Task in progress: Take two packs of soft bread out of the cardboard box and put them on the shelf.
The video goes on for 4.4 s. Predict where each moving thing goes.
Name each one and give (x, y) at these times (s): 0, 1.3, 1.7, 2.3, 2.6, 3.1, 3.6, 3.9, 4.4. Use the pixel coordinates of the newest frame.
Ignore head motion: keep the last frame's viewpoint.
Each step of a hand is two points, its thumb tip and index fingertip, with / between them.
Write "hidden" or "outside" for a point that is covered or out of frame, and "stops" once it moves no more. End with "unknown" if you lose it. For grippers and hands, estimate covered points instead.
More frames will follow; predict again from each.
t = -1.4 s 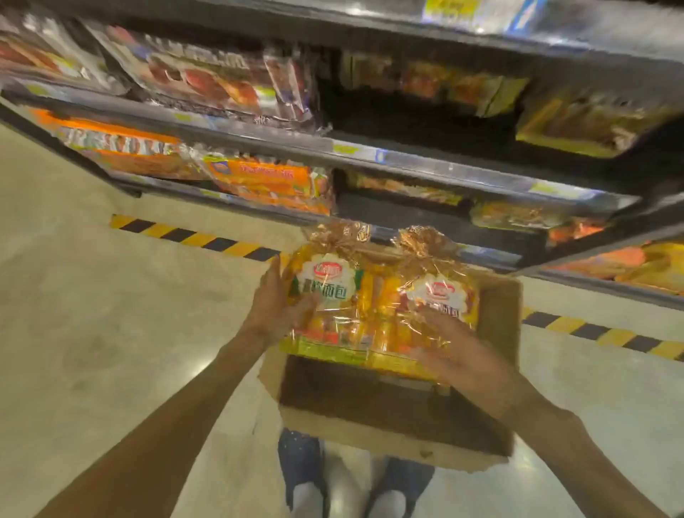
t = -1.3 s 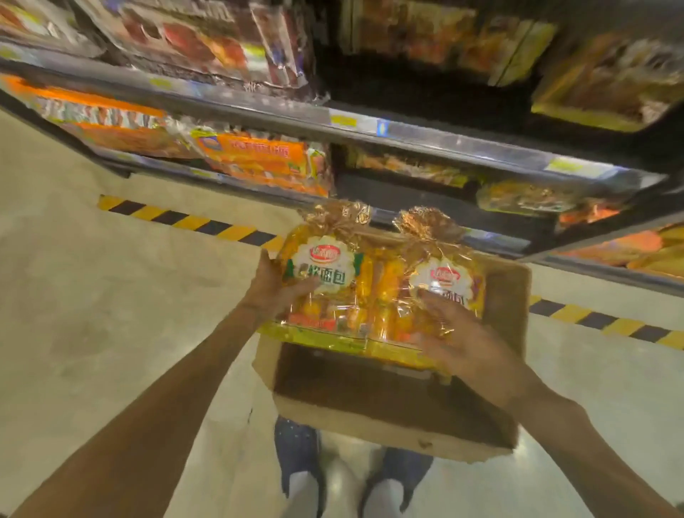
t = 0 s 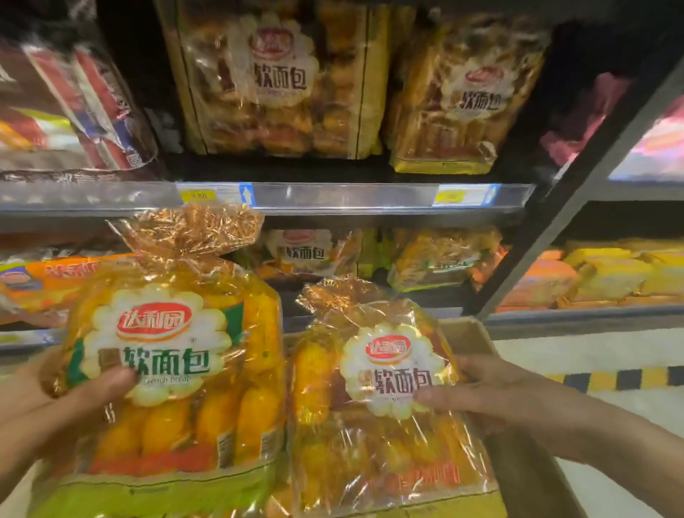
gold-tied bread bag with green label: hidden hidden hidden hidden (274, 305) (339, 248) (451, 229) (437, 252) (413, 263)
gold-tied bread bag with maroon label: hidden hidden hidden hidden (470, 122) (488, 112) stops

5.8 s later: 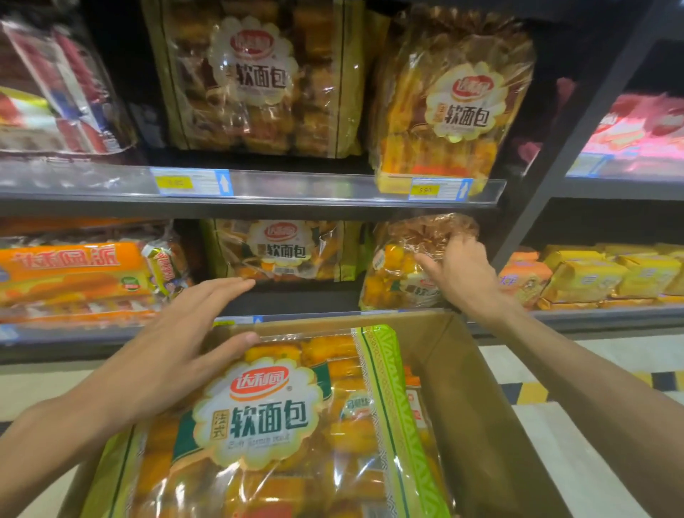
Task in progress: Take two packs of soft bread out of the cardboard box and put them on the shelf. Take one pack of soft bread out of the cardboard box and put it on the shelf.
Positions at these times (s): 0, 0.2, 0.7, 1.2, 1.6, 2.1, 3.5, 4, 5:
flat green-edged soft bread pack: (273, 438) (273, 438) (273, 438) (277, 447) (287, 445) (274, 307) (276, 275) (273, 273) (267, 269)
left hand: (256, 333)/(257, 276) (239, 343)/(242, 281) (161, 409)/(109, 317) (191, 435)/(155, 383) (191, 427)/(155, 384) (136, 338)/(113, 280) (204, 267)/(189, 245) (198, 264)/(176, 233) (222, 469)/(178, 398)
right hand: (419, 254)/(455, 249) (420, 263)/(461, 252) (381, 345)/(399, 292) (364, 396)/(372, 400) (380, 402)/(383, 383) (401, 290)/(394, 257) (335, 276)/(342, 258) (328, 255)/(354, 252) (352, 441)/(365, 351)

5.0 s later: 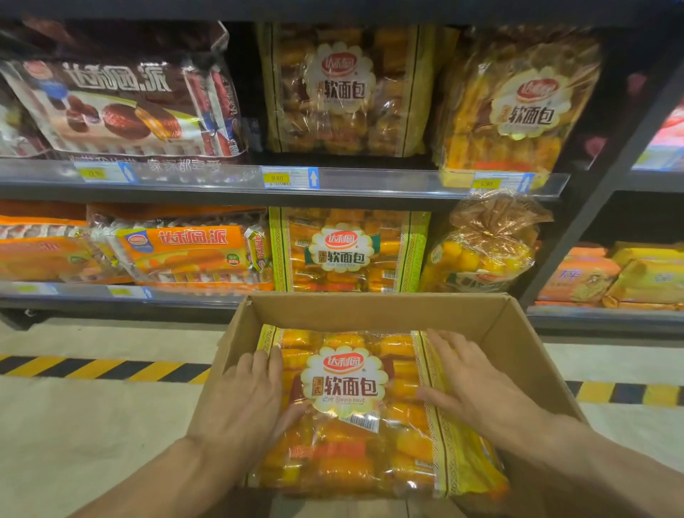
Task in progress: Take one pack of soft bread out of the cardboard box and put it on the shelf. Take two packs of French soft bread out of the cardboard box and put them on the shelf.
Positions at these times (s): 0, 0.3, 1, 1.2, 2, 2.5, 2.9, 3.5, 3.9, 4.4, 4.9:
flat yellow-edged soft bread pack: (353, 411) (353, 409) (374, 381) (370, 341) (344, 96) (340, 112) (341, 110) (338, 111) stops
orange panda French bread pack: hidden hidden hidden (309, 363) (309, 363) (309, 363) (309, 363) (309, 363) (309, 363) (309, 363) (321, 413)
orange panda French bread pack: hidden hidden hidden (422, 369) (422, 369) (422, 369) (422, 369) (422, 369) (422, 369) (422, 369) (435, 419)
left hand: (313, 393)/(276, 343) (325, 390)/(275, 325) (304, 363)/(283, 323) (290, 326)/(263, 276) (264, 107)/(237, 67) (267, 101)/(240, 83) (270, 122)/(229, 73) (279, 144)/(229, 80) (305, 276)/(302, 218) (307, 404)/(281, 349) (312, 397)/(282, 357)
right hand: (413, 390)/(425, 321) (413, 390)/(425, 377) (451, 376)/(450, 348) (454, 329)/(457, 294) (414, 111)/(436, 68) (410, 105)/(435, 92) (413, 107)/(453, 97) (420, 129)/(451, 94) (417, 216)/(449, 166) (413, 378)/(424, 330) (433, 401)/(455, 359)

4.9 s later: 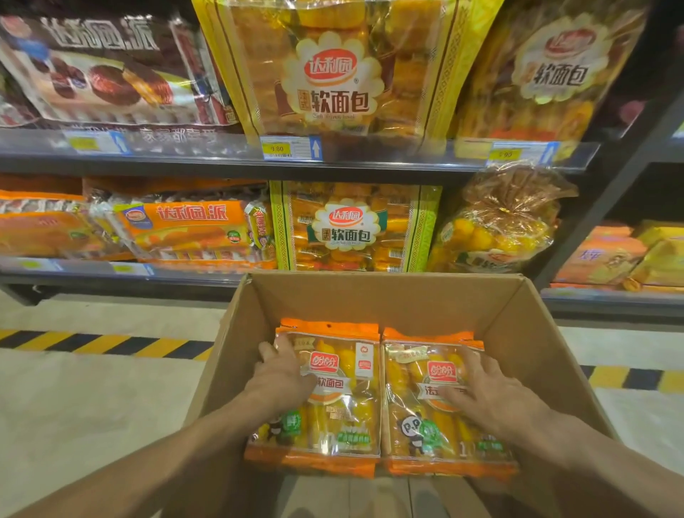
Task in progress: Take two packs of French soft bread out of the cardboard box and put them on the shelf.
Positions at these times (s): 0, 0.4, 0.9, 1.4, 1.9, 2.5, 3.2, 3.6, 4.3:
orange panda French bread pack: (321, 395) (334, 394) (308, 363) (306, 340) (238, 229) outside outside outside outside
orange panda French bread pack: (440, 404) (452, 406) (431, 413) (419, 404) (434, 330) (644, 70) outside outside outside
left hand: (314, 377)/(284, 337) (322, 383)/(292, 348) (312, 344)/(287, 306) (292, 313)/(275, 278) (203, 221)/(196, 185) outside outside outside outside
right hand: (438, 384)/(462, 341) (448, 385)/(477, 348) (437, 396)/(472, 368) (438, 382)/(446, 381) (472, 306)/(477, 282) outside outside outside unknown

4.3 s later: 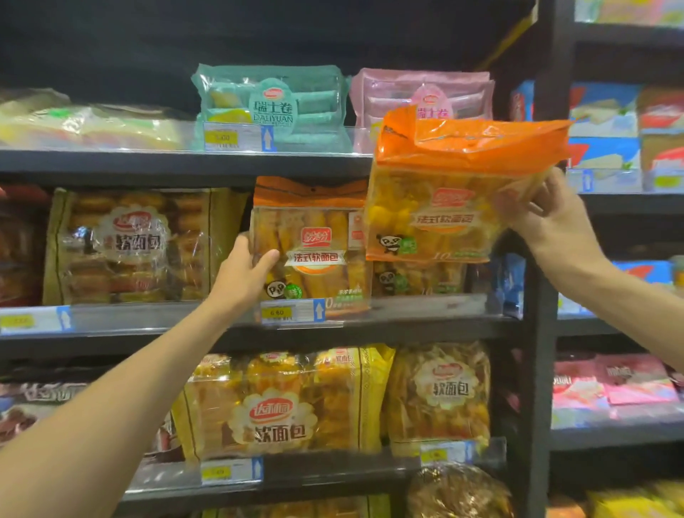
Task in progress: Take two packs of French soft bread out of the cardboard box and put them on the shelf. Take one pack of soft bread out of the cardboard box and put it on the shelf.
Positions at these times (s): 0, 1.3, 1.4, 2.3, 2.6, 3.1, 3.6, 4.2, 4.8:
orange panda French bread pack: (454, 190) (434, 250) stops
flat yellow-edged soft bread pack: outside outside outside outside outside outside outside outside (46, 219)
left hand: (276, 248)/(263, 237) (275, 249)/(243, 224) (268, 253)/(235, 220) outside outside outside outside outside/(7, 455) outside
right hand: (498, 198)/(509, 178) (462, 243)/(501, 228) (455, 247)/(503, 223) outside outside outside outside (326, 441)/(330, 413) (161, 220)/(204, 188)

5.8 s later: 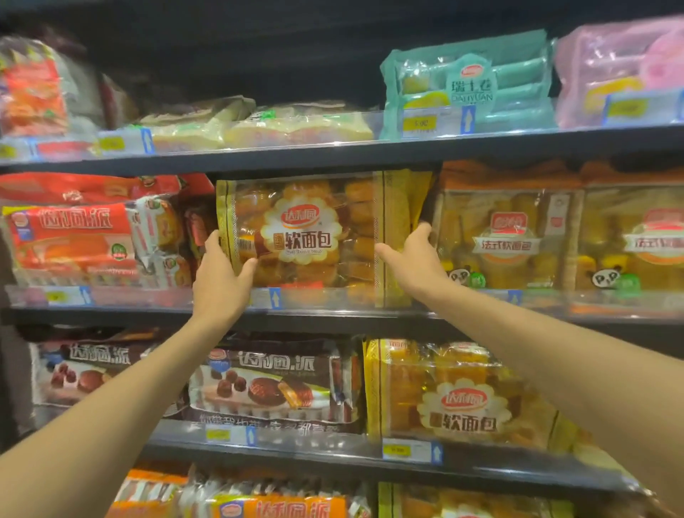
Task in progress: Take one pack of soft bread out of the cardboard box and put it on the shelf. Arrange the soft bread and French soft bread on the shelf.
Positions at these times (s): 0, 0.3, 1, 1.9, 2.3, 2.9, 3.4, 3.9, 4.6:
left hand: (254, 257)/(216, 228) (255, 250)/(209, 230) (254, 253)/(225, 241) (239, 254)/(226, 249) (239, 242)/(214, 226) (495, 252)/(458, 203) (490, 249)/(439, 216) (506, 238)/(454, 215) (495, 236)/(447, 197)
right hand: (381, 242)/(425, 219) (382, 252)/(423, 225) (374, 254)/(420, 221) (382, 255)/(402, 233) (397, 253)/(425, 212) (652, 233)/outside outside outside outside

